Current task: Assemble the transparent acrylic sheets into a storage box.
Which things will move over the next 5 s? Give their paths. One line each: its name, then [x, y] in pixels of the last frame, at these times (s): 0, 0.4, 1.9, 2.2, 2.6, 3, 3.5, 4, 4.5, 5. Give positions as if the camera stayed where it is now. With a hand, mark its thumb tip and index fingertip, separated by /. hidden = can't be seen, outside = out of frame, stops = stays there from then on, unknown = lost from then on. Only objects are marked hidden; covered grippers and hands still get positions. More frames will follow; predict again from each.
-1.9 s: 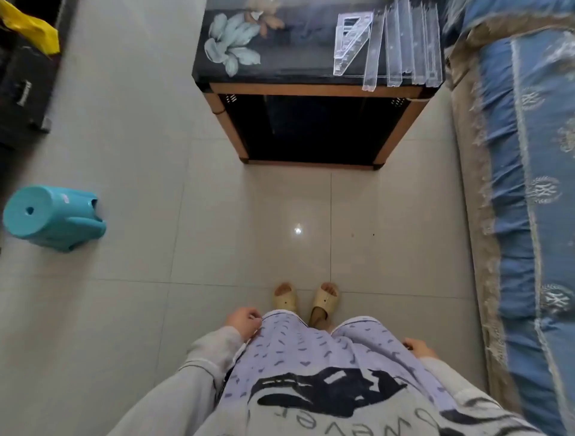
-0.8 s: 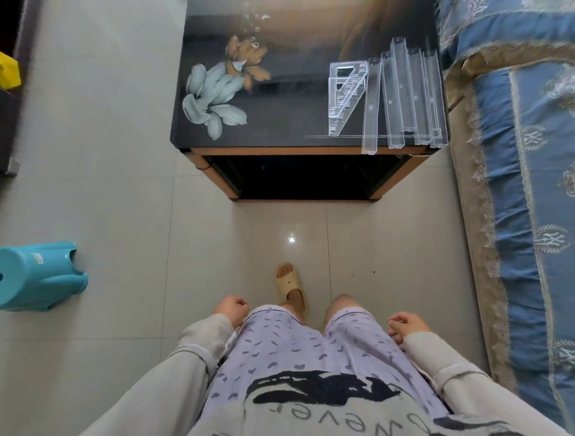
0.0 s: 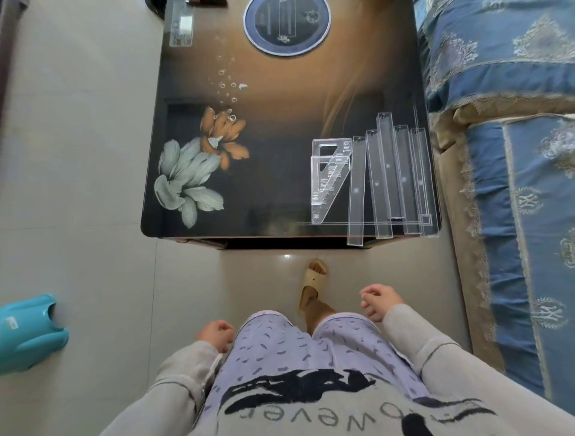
clear triangular acrylic side panel: [329, 165] [329, 165] [305, 151] [256, 181] [243, 168] [239, 170] [239, 168] [241, 168] [240, 166] [234, 162]
clear acrylic shelf strip: [357, 191] [357, 191] [351, 177] [349, 175] [300, 194] [306, 208] [307, 207] [305, 208] [303, 208] [292, 209]
left hand: [228, 333]/[234, 332] [245, 281]/[250, 280] [310, 176]/[306, 166] [258, 183]/[264, 180] [246, 170]/[248, 173] [240, 170]/[242, 175] [241, 171]/[244, 175] [245, 172]/[246, 175] [252, 209]/[245, 207] [236, 208]/[233, 205]
right hand: [368, 298]/[362, 298] [367, 279]/[362, 279] [345, 186]/[348, 183] [346, 184]/[345, 185] [295, 203]/[296, 179] [297, 216]/[286, 200] [298, 216]/[285, 198] [301, 216]/[282, 196] [299, 219]/[281, 197] [293, 212]/[277, 195]

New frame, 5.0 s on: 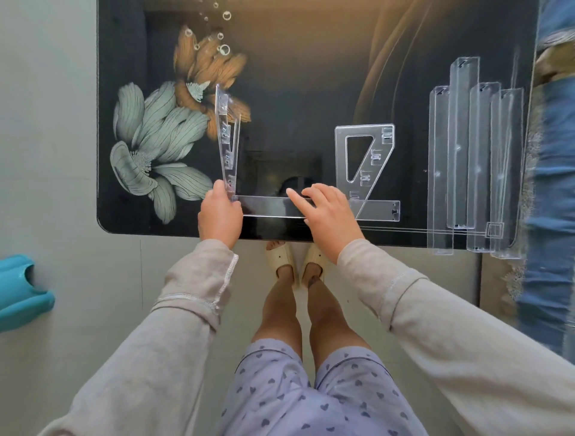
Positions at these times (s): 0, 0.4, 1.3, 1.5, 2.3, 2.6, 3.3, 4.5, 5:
clear triangular acrylic side panel: [227, 141] [234, 144] [234, 144] [234, 144] [234, 144] [234, 144] [234, 144] [217, 150] [235, 145]
clear triangular acrylic side panel: [361, 166] [361, 166] [373, 160] [377, 157] [386, 152] [393, 154] [392, 157] [416, 154] [416, 154]
clear acrylic shelf strip: [314, 209] [316, 209] [312, 204] [305, 207] [300, 208] [299, 210] [294, 212] [320, 212] [320, 212]
clear acrylic shelf strip: [438, 171] [438, 171] [438, 171] [438, 171] [438, 171] [438, 171] [438, 171] [435, 160] [490, 128]
left hand: [232, 200]/[227, 195] [295, 216]/[282, 190] [350, 214]/[342, 190] [338, 217]/[334, 196] [358, 215]/[359, 193] [356, 218]/[359, 197] [353, 217]/[355, 203] [233, 193]/[215, 180] [234, 190]/[237, 184]
right hand: [316, 213]/[293, 184] [390, 204]/[387, 188] [371, 181]/[383, 184] [383, 187]/[382, 180] [391, 182]/[390, 195] [387, 182]/[387, 196] [383, 182]/[384, 198] [429, 165]/[427, 165] [477, 123]/[465, 146]

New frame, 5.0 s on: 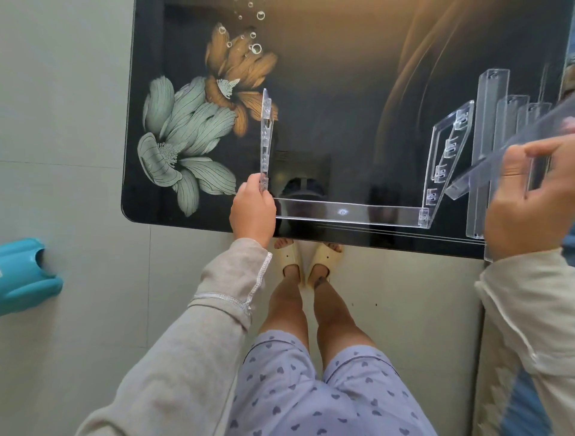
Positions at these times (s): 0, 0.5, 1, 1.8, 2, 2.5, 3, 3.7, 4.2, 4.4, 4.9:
clear triangular acrylic side panel: [446, 162] [446, 162] [446, 162] [446, 162] [446, 162] [446, 162] [455, 169] [453, 168] stops
clear acrylic shelf strip: [526, 142] [368, 178] [358, 194] [353, 193] [350, 194] [349, 195] [348, 195] [343, 196] [349, 196] stops
clear acrylic shelf strip: [485, 144] [485, 144] [485, 144] [485, 144] [485, 144] [485, 144] [485, 144] [485, 144] [487, 149] [489, 150] [502, 139]
left hand: [260, 187]/[262, 182] [260, 192]/[263, 180] [260, 191]/[267, 181] [264, 178]/[264, 188] [268, 180]/[260, 173] [414, 213]/[415, 185] [424, 203]/[430, 181] [418, 208]/[424, 183] [272, 193]/[256, 164] [265, 185]/[248, 169] [263, 176]/[263, 171]
right hand: [516, 137]/[499, 158] [356, 188]/[350, 185] [346, 211]/[337, 208] [343, 214]/[336, 205] [359, 206]/[355, 192] [430, 225]/[438, 204] [435, 216]/[428, 204] [431, 219]/[427, 203] [491, 166]/[494, 153] [482, 157]/[492, 153] [503, 146]/[499, 146]

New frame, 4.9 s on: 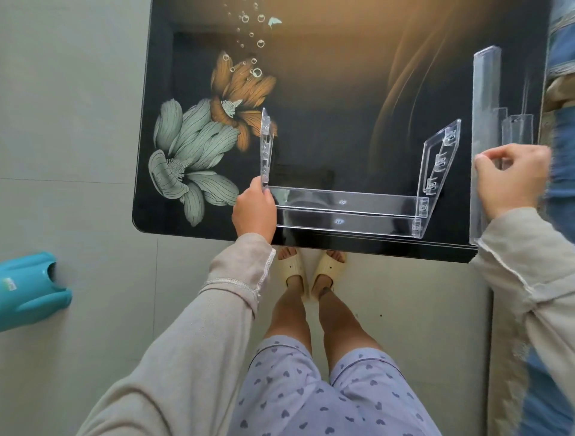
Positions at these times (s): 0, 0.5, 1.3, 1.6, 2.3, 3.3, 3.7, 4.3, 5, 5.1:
clear acrylic shelf strip: [485, 148] [372, 181] [359, 182] [356, 181] [350, 182] [344, 183] [344, 184] [338, 191] [347, 181] [347, 181]
clear acrylic shelf strip: [500, 135] [500, 135] [500, 135] [500, 135] [500, 135] [500, 135] [500, 135] [500, 135] [499, 175] [496, 175]
left hand: [263, 187]/[263, 183] [262, 188]/[265, 167] [268, 172]/[268, 165] [266, 170]/[265, 173] [393, 192]/[391, 171] [424, 188]/[426, 164] [424, 193]/[426, 171] [418, 193]/[421, 171] [385, 195]/[391, 166] [343, 193]/[343, 166]
right hand: [484, 155]/[481, 155] [367, 196]/[355, 166] [356, 192]/[338, 167] [357, 194]/[338, 170] [435, 218]/[456, 193] [430, 209]/[428, 195] [428, 210]/[429, 193] [425, 210]/[427, 192] [495, 187]/[495, 176] [494, 187]/[500, 171]

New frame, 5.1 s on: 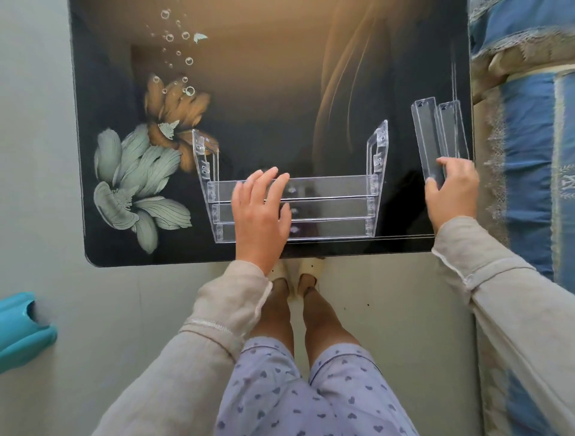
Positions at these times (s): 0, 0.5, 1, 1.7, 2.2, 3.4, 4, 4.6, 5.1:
clear acrylic shelf strip: [432, 166] [432, 167] [440, 149] [303, 161] [304, 164] [296, 167] [292, 168] stops
clear acrylic shelf strip: [456, 153] [456, 153] [456, 153] [456, 153] [456, 153] [456, 153] [456, 153] [456, 153] [469, 181]
left hand: [284, 204]/[281, 178] [212, 193]/[207, 182] [204, 193]/[210, 187] [189, 184]/[194, 159] [204, 167]/[204, 161] [366, 171]/[357, 140] [366, 168]/[366, 141] [362, 169]/[362, 144] [346, 177]/[342, 137]
right hand: [433, 177]/[438, 161] [419, 172]/[432, 167] [432, 173]/[432, 176] [292, 175]/[279, 171] [295, 178]/[280, 173] [377, 194]/[385, 178] [378, 185]/[377, 178] [377, 185]/[375, 177] [436, 190]/[429, 177]

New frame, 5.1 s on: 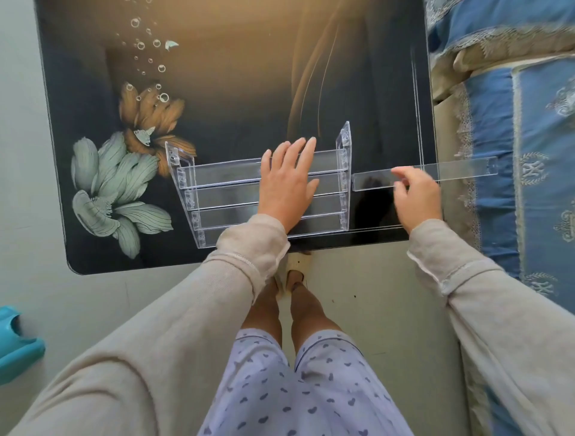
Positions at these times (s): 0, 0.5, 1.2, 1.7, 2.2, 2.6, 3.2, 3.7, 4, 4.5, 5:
clear triangular acrylic side panel: [184, 187] [184, 187] [179, 175] [183, 183] stops
clear acrylic shelf strip: [425, 173] [425, 173] [360, 135] [263, 143] [263, 145] [263, 145] [259, 145] stops
left hand: [315, 175]/[308, 138] [259, 197]/[257, 163] [175, 170]/[151, 142] [169, 174]/[173, 152] [169, 172]/[173, 149] [168, 166]/[176, 150] [167, 145]/[174, 157] [248, 138]/[235, 110] [324, 150]/[320, 109] [314, 148]/[319, 120] [314, 144]/[317, 115]
right hand: [398, 183]/[392, 171] [411, 192]/[418, 170] [336, 143]/[337, 107] [238, 152]/[229, 125] [239, 151]/[226, 123] [243, 151]/[223, 123] [244, 154]/[227, 119] [346, 170]/[368, 141] [342, 165]/[345, 141] [347, 164]/[341, 157] [346, 164]/[341, 159]

